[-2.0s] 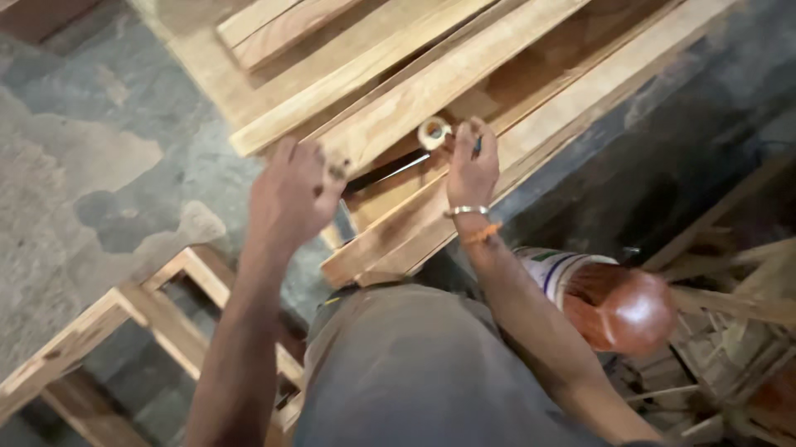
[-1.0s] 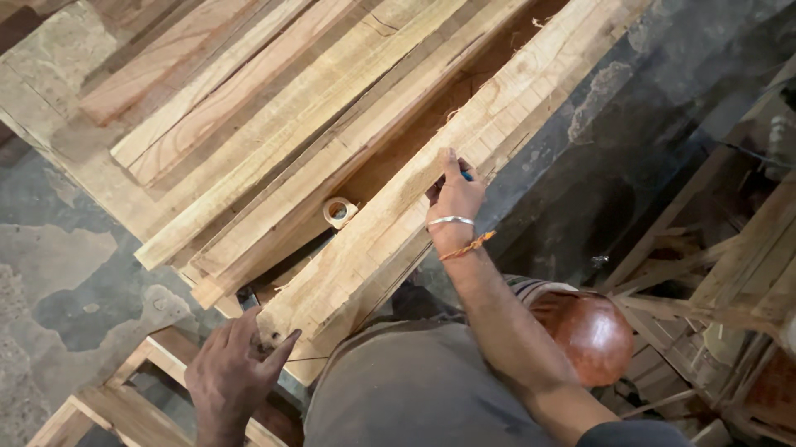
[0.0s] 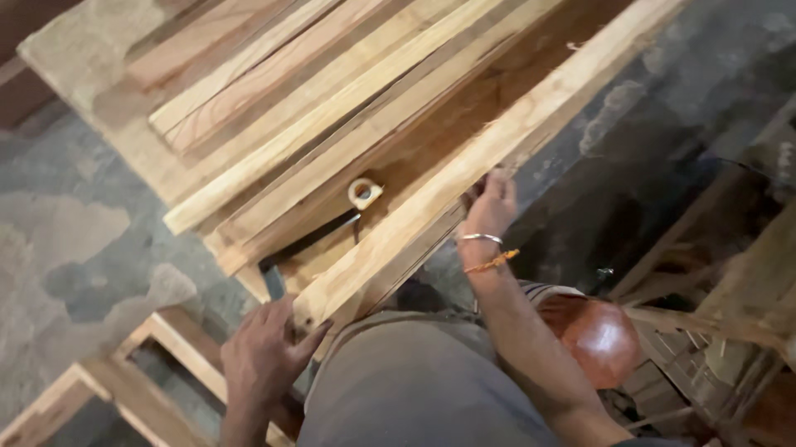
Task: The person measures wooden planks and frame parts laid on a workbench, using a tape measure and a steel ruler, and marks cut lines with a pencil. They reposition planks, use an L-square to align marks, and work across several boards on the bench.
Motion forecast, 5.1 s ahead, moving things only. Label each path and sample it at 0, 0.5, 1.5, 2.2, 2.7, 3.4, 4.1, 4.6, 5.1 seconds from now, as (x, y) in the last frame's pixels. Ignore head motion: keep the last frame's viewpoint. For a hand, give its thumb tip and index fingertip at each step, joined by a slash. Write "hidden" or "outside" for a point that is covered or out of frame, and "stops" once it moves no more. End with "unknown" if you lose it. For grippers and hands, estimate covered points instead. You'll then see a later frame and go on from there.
long pale wooden plank with a knot at one end: (473, 168) (482, 160) (497, 154) (509, 153) (500, 158) (506, 143) (473, 173) (479, 146) (479, 146)
blue pencil: (460, 175) (429, 176) (415, 174) (409, 182) (406, 181) (405, 180) (381, 151) (363, 128) (456, 201)
white and blue tape measure: (363, 192) (363, 192) (363, 192) (363, 192) (363, 192) (363, 192) (357, 194) (340, 167) (358, 243)
left hand: (327, 325)/(297, 309) (332, 317)/(304, 293) (332, 311)/(307, 292) (325, 316)/(305, 291) (325, 320)/(302, 294) (322, 322)/(302, 291) (380, 260)/(360, 241) (336, 227)/(327, 216) (347, 235)/(359, 215)
right hand: (498, 171)/(498, 163) (438, 215)/(418, 178) (440, 212)/(419, 192) (439, 213)/(418, 199) (433, 220)/(412, 199) (432, 222)/(410, 200) (354, 208)/(371, 182) (339, 188)/(368, 163) (423, 185)/(426, 203)

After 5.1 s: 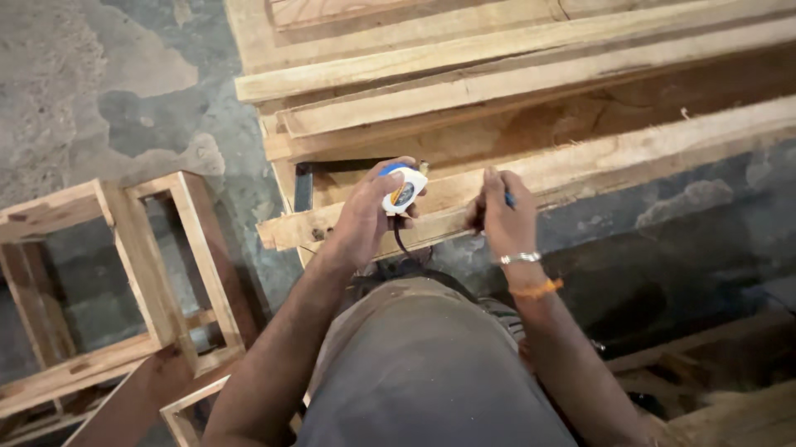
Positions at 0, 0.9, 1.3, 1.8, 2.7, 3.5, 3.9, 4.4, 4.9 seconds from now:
blue pencil: (509, 197) (711, 227) outside outside outside outside outside outside (757, 179)
white and blue tape measure: (402, 187) (633, 205) (672, 183) (767, 115) outside outside outside outside (685, 158)
left hand: (396, 175)/(414, 164) (633, 218)/(629, 197) (681, 185)/(667, 181) (776, 115)/(754, 118) outside outside outside outside (690, 152)/(679, 149)
right hand: (485, 167)/(479, 187) (673, 217)/(699, 213) outside outside outside outside outside outside (729, 188)/(714, 185)

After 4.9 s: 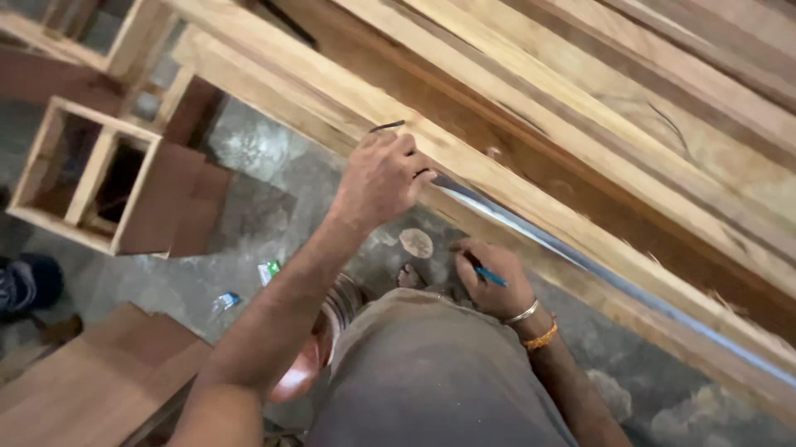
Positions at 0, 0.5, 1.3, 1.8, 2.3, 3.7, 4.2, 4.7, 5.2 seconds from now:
blue pencil: (488, 274) (372, 164) (212, 43) (182, 28) (171, 9) (177, 9) (176, 8) (175, 3) (183, 10)
white and blue tape measure: (415, 171) (293, 57) outside outside outside stops
left hand: (431, 176)/(429, 168) (310, 71)/(304, 68) outside outside stops
right hand: (460, 259)/(455, 249) (345, 159)/(339, 152) (196, 22)/(195, 22) (174, 15)/(176, 10) outside outside outside outside (175, 2)/outside

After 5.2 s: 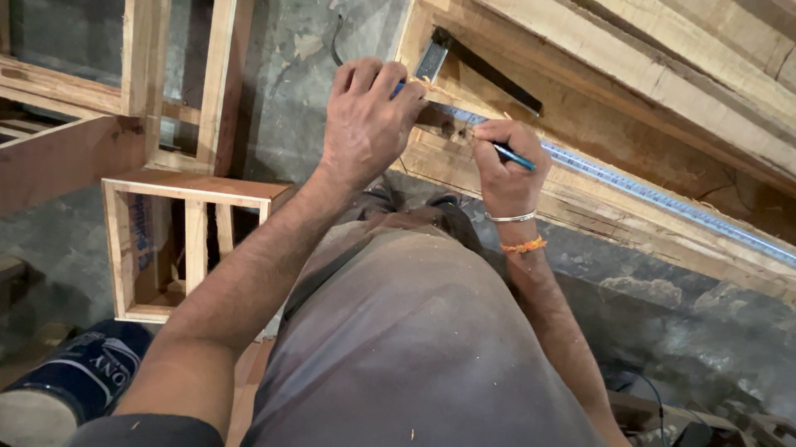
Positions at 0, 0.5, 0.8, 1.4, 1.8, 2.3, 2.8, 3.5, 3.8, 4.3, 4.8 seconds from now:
blue pencil: (510, 155) (517, 157) (514, 200) (588, 246) (630, 272) (607, 256) (565, 218) (594, 107) (607, 143) (524, 157) (488, 172)
white and blue tape measure: (397, 89) (399, 88) (433, 122) (495, 187) (476, 211) (476, 223) (526, 148) (563, 88) (587, 107) (583, 126) (583, 126)
black steel L-square: (485, 70) (485, 70) (485, 70) (485, 70) (485, 70) (485, 70) (485, 70) (472, 71) (455, 46) (466, 125) (516, 85)
left hand: (420, 105)/(417, 92) (421, 105)/(415, 100) (444, 127)/(437, 118) (526, 205)/(514, 193) (501, 233)/(497, 222) (540, 255)/(493, 210) (562, 149)/(532, 135) (437, 70)/(423, 74) (429, 39)/(430, 48) (438, 43)/(445, 26) (434, 137)/(444, 130)
right hand: (482, 137)/(482, 135) (488, 139)/(487, 139) (497, 178)/(481, 172) (628, 233)/(608, 218) (618, 245)/(607, 238) (578, 251)/(582, 232) (524, 218)/(562, 170) (564, 101)/(588, 86) (588, 125)/(610, 113) (534, 178)/(512, 154) (483, 181)/(474, 174)

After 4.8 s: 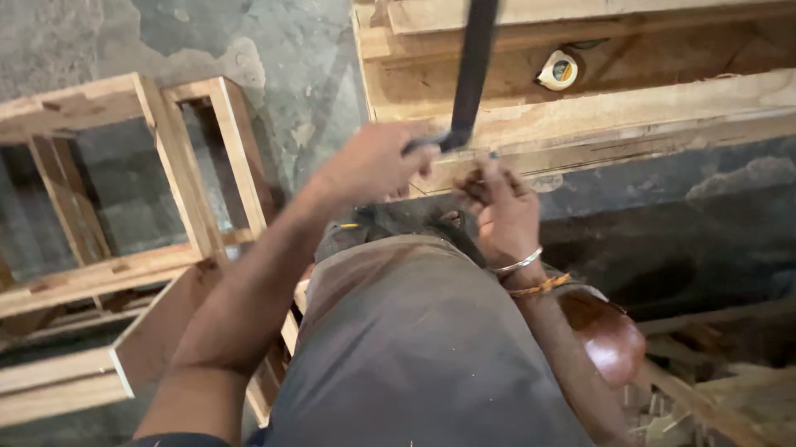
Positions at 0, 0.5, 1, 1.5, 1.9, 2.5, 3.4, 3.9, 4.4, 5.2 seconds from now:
blue pencil: (493, 156) (468, 178) (469, 171) (469, 172) (475, 174) (452, 164) (453, 135) (451, 126) (454, 129) (465, 188)
black steel L-square: (473, 77) (426, 97) (430, 97) (430, 93) (429, 89) (427, 80) (428, 76) stops
left hand: (428, 154)/(434, 144) (418, 180)/(423, 126) (414, 202)/(433, 136) (413, 201)/(434, 137) (412, 178)/(432, 136) (417, 166)/(431, 132) (419, 167)/(432, 132) (416, 181)/(433, 129) (420, 166)/(435, 130) (420, 166)/(433, 132)
right hand: (492, 166)/(481, 164) (444, 182)/(445, 175) (443, 177)/(446, 164) (442, 176)/(445, 163) (458, 178)/(451, 166) (452, 168)/(457, 150) (457, 144)/(456, 125) (454, 138)/(453, 118) (456, 137)/(457, 122) (470, 194)/(470, 187)

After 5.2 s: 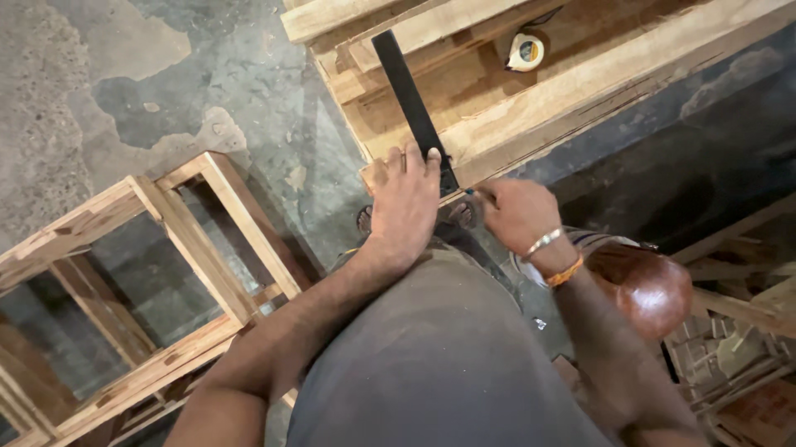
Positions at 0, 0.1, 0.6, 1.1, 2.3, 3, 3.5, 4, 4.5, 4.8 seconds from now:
long pale wooden plank with a knot at one end: (585, 89) (585, 89) (585, 89) (585, 89) (585, 89) (586, 97) (586, 92) (616, 71) (576, 88) (572, 90)
blue pencil: (473, 192) (475, 189) (474, 195) (477, 197) (538, 128) (582, 73) (571, 78) (624, 27) outside outside
black steel L-square: (410, 102) (412, 104) (385, 79) (441, 105) stops
left hand: (424, 186)/(427, 151) (420, 189)/(428, 151) (350, 165)/(384, 128) (381, 127)/(402, 122) (391, 93)/(385, 60) (468, 148)/(438, 128) (450, 177)/(443, 118) (554, 125)/(548, 63) (598, 77)/(603, 37) (613, 79)/(610, 40)
right hand: (479, 197)/(477, 189) (482, 192)/(477, 181) (480, 199)/(476, 188) (484, 207)/(480, 188) (516, 119)/(503, 123) (558, 70)/(545, 65) (547, 89)/(543, 70) (590, 82)/(600, 31) (724, 24)/outside (726, 24)/outside

